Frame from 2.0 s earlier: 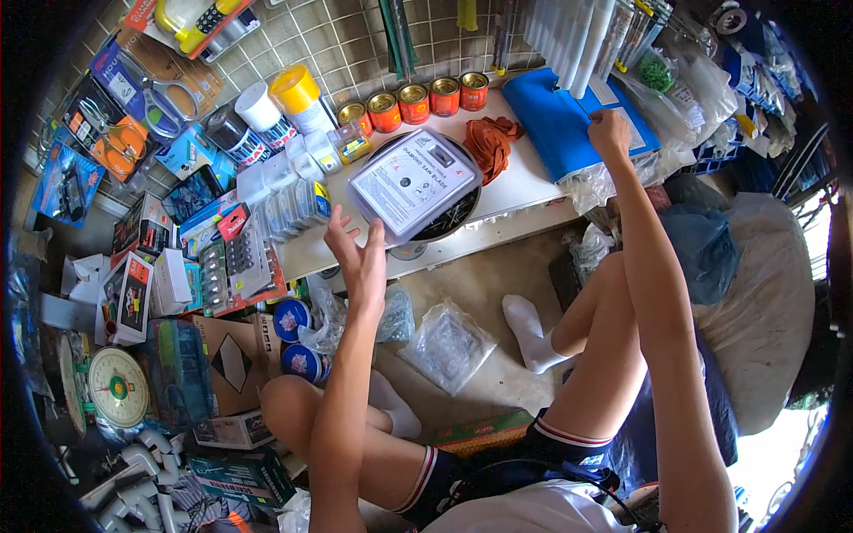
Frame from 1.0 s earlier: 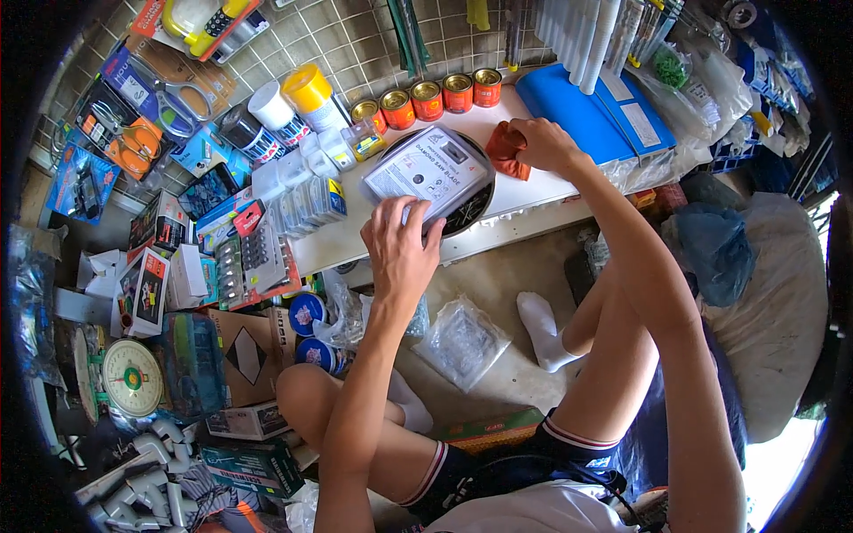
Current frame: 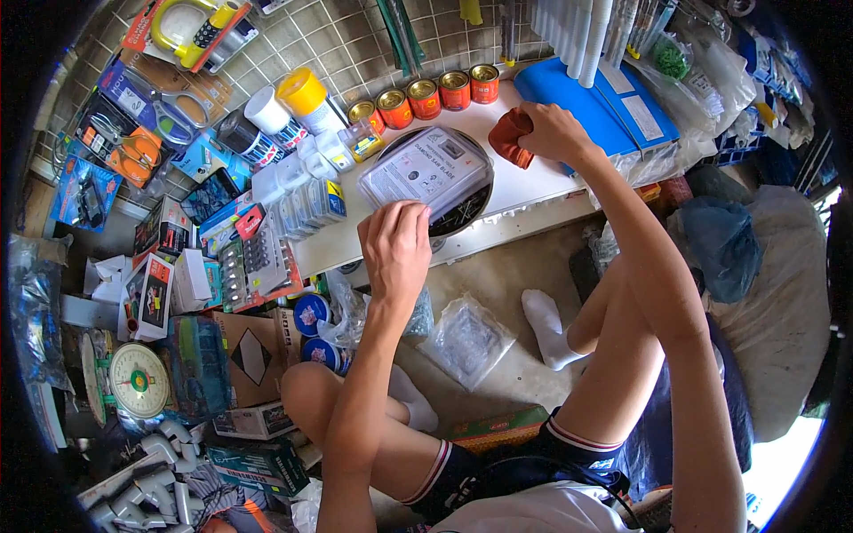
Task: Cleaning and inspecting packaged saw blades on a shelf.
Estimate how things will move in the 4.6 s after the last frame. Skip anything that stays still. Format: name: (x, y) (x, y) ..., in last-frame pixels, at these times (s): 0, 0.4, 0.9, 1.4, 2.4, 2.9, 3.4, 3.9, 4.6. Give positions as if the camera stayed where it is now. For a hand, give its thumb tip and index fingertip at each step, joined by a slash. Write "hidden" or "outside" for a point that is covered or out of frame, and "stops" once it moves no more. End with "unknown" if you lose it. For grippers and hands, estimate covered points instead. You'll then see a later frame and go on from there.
diamond saw blade in clear plastic pack: (424, 177) (404, 149) (407, 195) (354, 288) (370, 292) (378, 236) (400, 226) (386, 254) (378, 247)
orange cloth: (512, 136) (506, 127) (496, 94) (421, 231) (441, 333) (436, 315) (476, 275) (464, 268) (457, 203)
left hand: (426, 212)/(422, 209) (379, 181)/(376, 178) (310, 191)/(324, 186) (291, 232)/(293, 239) (298, 245)/(296, 246) (301, 238)/(304, 230) (358, 264)/(366, 250) (369, 282)/(371, 260) (373, 270)/(363, 246)
right hand: (525, 137)/(522, 118) (520, 129)/(527, 111) (506, 85)/(499, 86) (433, 207)/(399, 206) (435, 304)/(412, 278) (425, 273)/(420, 261) (461, 221)/(446, 232) (437, 222)/(434, 208) (456, 123)/(439, 131)

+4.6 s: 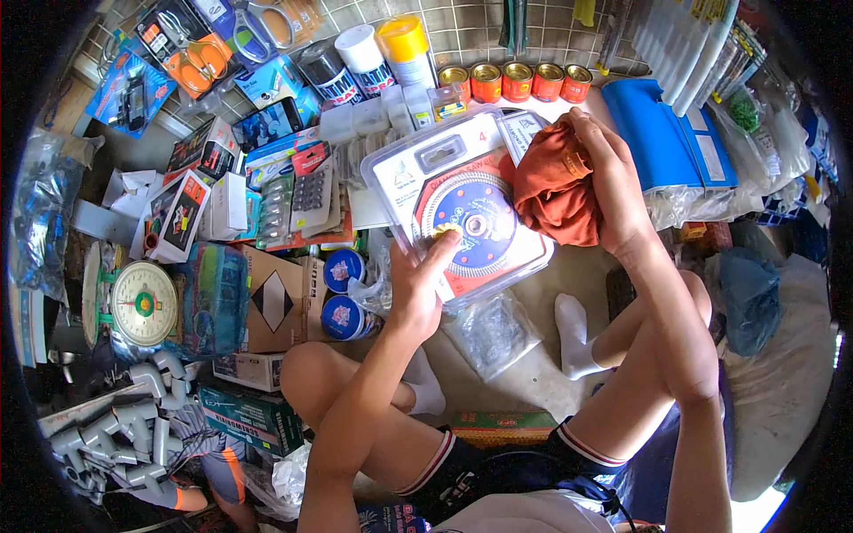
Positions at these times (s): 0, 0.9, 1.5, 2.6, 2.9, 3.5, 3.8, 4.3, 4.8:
diamond saw blade in clear plastic pack: (460, 211) (452, 216) (447, 217) (449, 217) (407, 203) (405, 185) (412, 182) (413, 174) (411, 175)
orange cloth: (557, 187) (572, 253) (570, 257) (561, 256) (594, 176) (538, 157) stops
left hand: (452, 233)/(443, 206) (454, 245)/(437, 210) (452, 244)/(439, 218) (441, 244)/(432, 208) (380, 218)/(383, 195) (386, 195)/(385, 178) (398, 188)/(396, 174) (394, 180)/(397, 172) (393, 180)/(397, 171)
right hand: (578, 111)/(550, 113) (530, 198)/(523, 208) (533, 198)/(527, 213) (526, 197)/(523, 214) (587, 119)/(576, 116) unknown

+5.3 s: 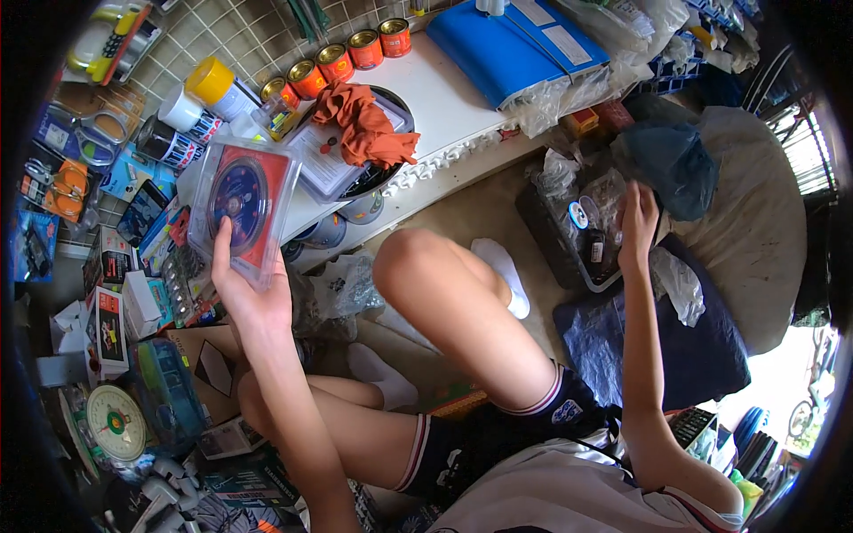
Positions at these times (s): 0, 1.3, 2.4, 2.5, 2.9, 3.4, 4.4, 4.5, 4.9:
diamond saw blade in clear plastic pack: (243, 207) (291, 218) (323, 232) (317, 245) (307, 234) (296, 210) (244, 232) (254, 224) (231, 229)
orange cloth: (364, 127) (370, 143) (288, 219) (289, 247) (280, 246) (291, 163) (308, 214) (315, 198) (319, 271)
left hand: (225, 221)/(231, 210) (216, 244)/(265, 190) (243, 207)/(290, 166) (235, 212)/(275, 172) (216, 220)/(259, 166) (229, 210)/(245, 161) (190, 259)/(210, 206) (190, 258)/(210, 205) (177, 264)/(193, 209)
right hand: (634, 185)/(626, 187) (343, 128)/(350, 112) (251, 179)/(268, 170) (246, 203)/(263, 193) (231, 196)/(253, 188) (259, 127)/(280, 123) (278, 182)/(294, 172) (283, 171)/(300, 163) (286, 237)/(300, 229)

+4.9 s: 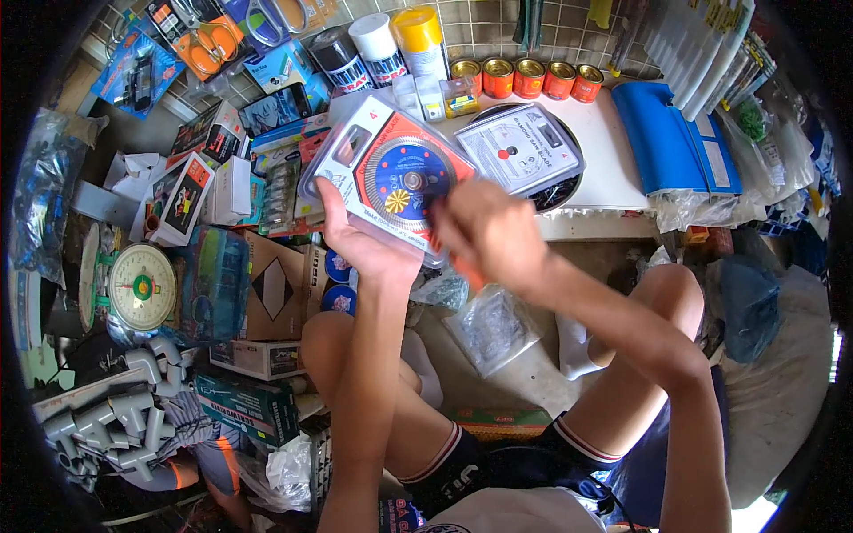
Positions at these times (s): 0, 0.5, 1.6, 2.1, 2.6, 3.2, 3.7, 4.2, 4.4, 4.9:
diamond saw blade in clear plastic pack: (393, 176) (395, 182) (450, 215) (457, 211) (457, 206) (449, 206) (482, 223) (472, 214) (478, 237) (456, 189)
orange cloth: (464, 260) (458, 275) (469, 209) (491, 215) (505, 201) (507, 228) (513, 216) (482, 274) (483, 254) (462, 262)
left hand: (318, 178)/(359, 135) (313, 177)/(361, 139) (391, 170)/(412, 131) (416, 174)/(412, 134) (408, 170)/(399, 129) (404, 172)/(406, 132) (422, 181)/(447, 139) (412, 174)/(468, 154) (406, 175)/(453, 151) (381, 171)/(425, 137)
right hand: (446, 213)/(464, 214) (446, 263)/(431, 246) (458, 151)/(468, 143) (472, 150)/(481, 143) (487, 139)/(496, 129) (470, 173)/(487, 161) (473, 146)/(494, 149) (436, 195)/(458, 196) (435, 188)/(455, 188) (423, 211)/(440, 206)

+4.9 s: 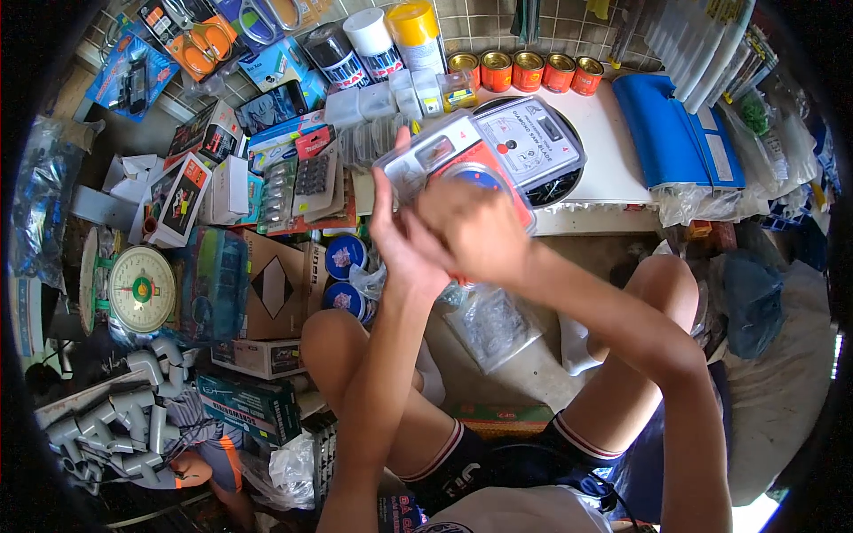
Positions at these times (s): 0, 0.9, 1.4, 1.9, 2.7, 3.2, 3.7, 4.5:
diamond saw blade in clear plastic pack: (453, 187) (424, 186) (432, 201) (467, 222) (477, 225) (501, 231) (480, 233) (417, 182)
orange cloth: (460, 260) (496, 216) (493, 247) (496, 212) (482, 229) (493, 206) (480, 240) (469, 264)
left hand: (378, 170)/(421, 135) (361, 188)/(387, 152) (374, 186)/(420, 151) (410, 188)/(461, 157) (418, 179)/(475, 155) (432, 173)/(491, 161) (409, 168)/(458, 159) (342, 181)/(380, 142)
right hand: (420, 209)/(437, 205) (449, 168)/(468, 174) (449, 174)/(473, 177) (461, 140)/(480, 148) (455, 157)/(474, 162) (452, 139)/(473, 148) (435, 189)/(454, 187) (436, 220)/(456, 216)

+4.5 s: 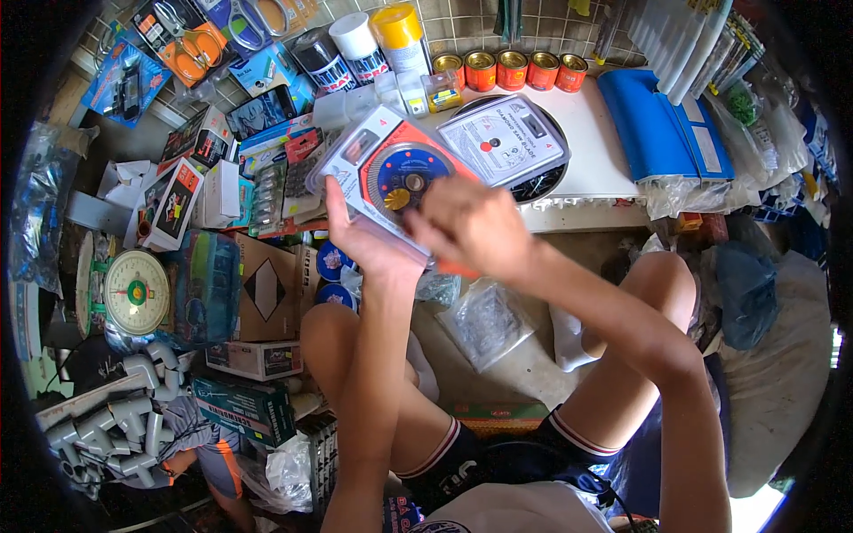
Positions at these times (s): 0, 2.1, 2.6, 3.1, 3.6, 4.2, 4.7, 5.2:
diamond saw blade in clear plastic pack: (400, 180) (519, 295) (515, 288) (523, 283) (449, 252) (436, 230) (441, 223) (429, 212)
orange cloth: (453, 260) (532, 275) (519, 259) (525, 242) (402, 236) (420, 222) (400, 178) (406, 159)
left hand: (326, 181)/(363, 141) (476, 224)/(540, 226) (474, 222)/(529, 217) (481, 225)/(531, 214) (387, 210)/(443, 178) (366, 200)/(431, 171) (361, 189)/(424, 154) (373, 187)/(426, 151)
right hand: (418, 216)/(439, 212) (280, 126)/(266, 99) (290, 115)/(274, 89) (286, 105)/(266, 85) (359, 212)/(345, 169) (420, 238)/(394, 204) (412, 188)/(392, 163) (416, 174)/(402, 147)

